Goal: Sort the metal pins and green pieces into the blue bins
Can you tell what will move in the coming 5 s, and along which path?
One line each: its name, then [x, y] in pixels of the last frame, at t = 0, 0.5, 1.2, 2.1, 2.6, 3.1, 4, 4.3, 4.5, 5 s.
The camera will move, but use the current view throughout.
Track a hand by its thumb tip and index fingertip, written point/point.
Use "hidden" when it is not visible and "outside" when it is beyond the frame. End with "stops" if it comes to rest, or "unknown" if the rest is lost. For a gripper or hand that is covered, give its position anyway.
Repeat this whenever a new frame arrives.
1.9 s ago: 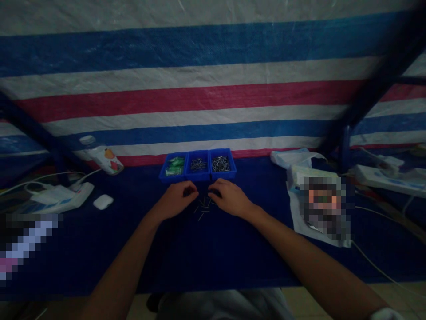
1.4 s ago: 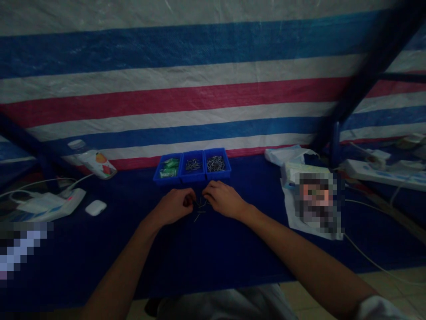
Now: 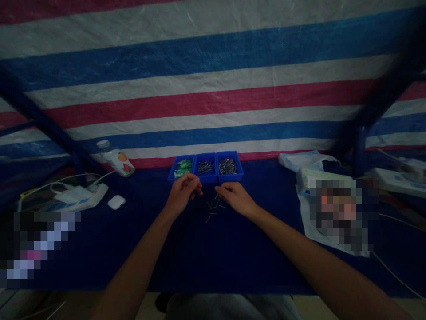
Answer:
left hand: [200, 178]/[198, 183] [213, 208]/[210, 199] [209, 208]/[208, 208] [218, 203]/[215, 203] [207, 186]/[208, 175] [199, 182]/[201, 182] [206, 207]/[202, 210] [201, 209]/[203, 211] stops
right hand: [214, 184]/[218, 195] [219, 199]/[213, 196] [225, 197]/[214, 193] [216, 192]/[212, 189] [218, 183]/[221, 191] [212, 194]/[211, 193] [229, 207]/[221, 203] [231, 204]/[224, 202] [232, 203]/[225, 201] [235, 201]/[229, 196]

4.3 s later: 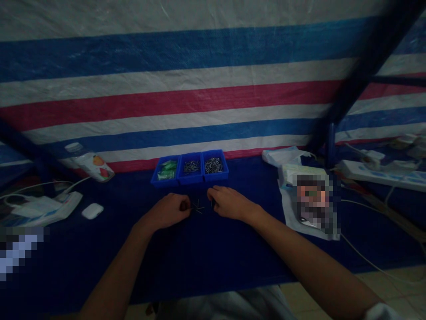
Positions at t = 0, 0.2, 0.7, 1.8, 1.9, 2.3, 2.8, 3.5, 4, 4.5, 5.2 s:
thin metal pin: hidden hidden [213, 202] [213, 202] [213, 202] [214, 206] [219, 210] [219, 231] stops
thin metal pin: hidden hidden hidden hidden hidden hidden [210, 196] [205, 188] [198, 185] hidden hidden
left hand: [188, 210]/[189, 212] [188, 211]/[190, 213] [189, 212]/[191, 213] [191, 211]/[192, 213] [191, 211]/[191, 213] [191, 211]/[192, 213] [192, 211]/[192, 213] [192, 211]/[192, 213] [191, 210]/[192, 211] [187, 193]/[187, 195] [170, 189]/[169, 190]
right hand: [217, 203]/[211, 201] [219, 202]/[211, 200] [221, 199]/[216, 195] [224, 196]/[219, 192] [222, 197]/[218, 194] [219, 200]/[213, 201] [216, 196]/[210, 196] [206, 180]/[211, 190] [200, 187]/[197, 184] [196, 199]/[193, 192] [200, 183]/[200, 182]

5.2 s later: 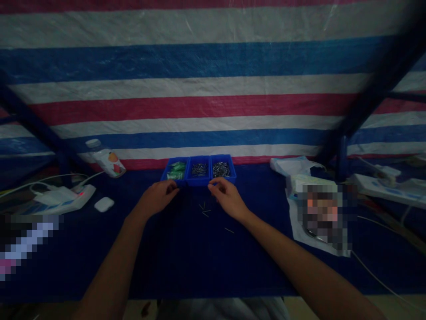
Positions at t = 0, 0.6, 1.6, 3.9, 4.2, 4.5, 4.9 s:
left hand: [179, 189]/[177, 190] [180, 196]/[179, 197] [205, 201]/[203, 201] [201, 200]/[202, 196] [202, 198]/[202, 194] [200, 198]/[201, 194] [187, 200]/[199, 199]
right hand: [208, 186]/[208, 185] [207, 204]/[204, 205] [206, 195]/[206, 199] [210, 163]/[211, 161] [209, 153]/[211, 150] [210, 157]/[213, 152] unknown

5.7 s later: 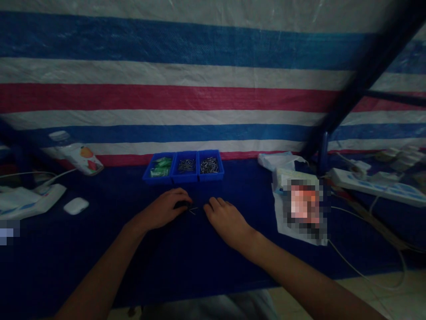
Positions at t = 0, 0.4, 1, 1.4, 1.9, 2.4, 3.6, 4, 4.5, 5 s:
thin metal pin: hidden hidden [201, 201] [198, 187] [196, 180] hidden hidden hidden hidden hidden
thin metal pin: hidden hidden hidden hidden hidden hidden hidden [186, 186] [196, 183] hidden
left hand: [187, 206]/[194, 204] [189, 202]/[193, 204] [188, 198]/[190, 200] [189, 197]/[193, 197] [189, 197]/[192, 197] [188, 194]/[190, 197] [186, 194]/[191, 183] [186, 189]/[187, 176] [188, 196]/[190, 192] [186, 199]/[186, 200]
right hand: [214, 212]/[208, 212] [205, 199]/[195, 192] [205, 202]/[199, 200] [202, 185]/[199, 186] [197, 170]/[200, 181] [195, 196]/[193, 193] [192, 198]/[183, 190] [193, 190]/[184, 187] [199, 177]/[200, 189] [193, 182]/[191, 180]

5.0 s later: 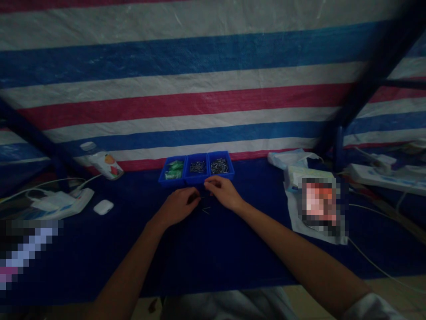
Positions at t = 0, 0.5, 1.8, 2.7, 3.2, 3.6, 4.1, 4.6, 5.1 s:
thin metal pin: [206, 212] [206, 212] [206, 212] [206, 212] hidden hidden hidden [208, 203] [207, 206]
left hand: [200, 198]/[200, 199] [198, 196]/[200, 198] [203, 190]/[200, 187] [198, 189]/[199, 189] [202, 208]/[204, 204] [202, 205]/[204, 207] [203, 204]/[205, 206] [204, 204]/[204, 206] [203, 208]/[203, 208]
right hand: [205, 182]/[203, 181] [205, 199]/[201, 196] [207, 193]/[199, 187] [208, 175]/[204, 179] [207, 210]/[204, 204] [207, 212]/[206, 209] [215, 210]/[212, 201] [318, 227]/[358, 207] [247, 218]/[246, 200]

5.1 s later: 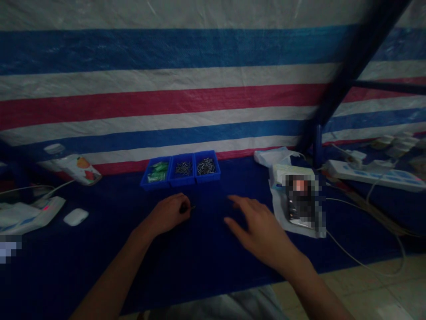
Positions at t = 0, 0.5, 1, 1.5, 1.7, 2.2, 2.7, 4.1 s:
left hand: [188, 210]/[189, 210] [187, 211]/[187, 210] [186, 210]/[184, 212] [187, 206]/[185, 208] [189, 205]/[188, 206] [190, 200]/[186, 205] [184, 189]/[184, 195] [182, 207]/[182, 209]
right hand: [232, 219]/[231, 200] [193, 210]/[188, 201] [285, 217]/[296, 199] [284, 214]/[297, 200] [231, 212]/[227, 200] [192, 200]/[189, 198] [191, 192]/[183, 188] [225, 209]/[224, 204]

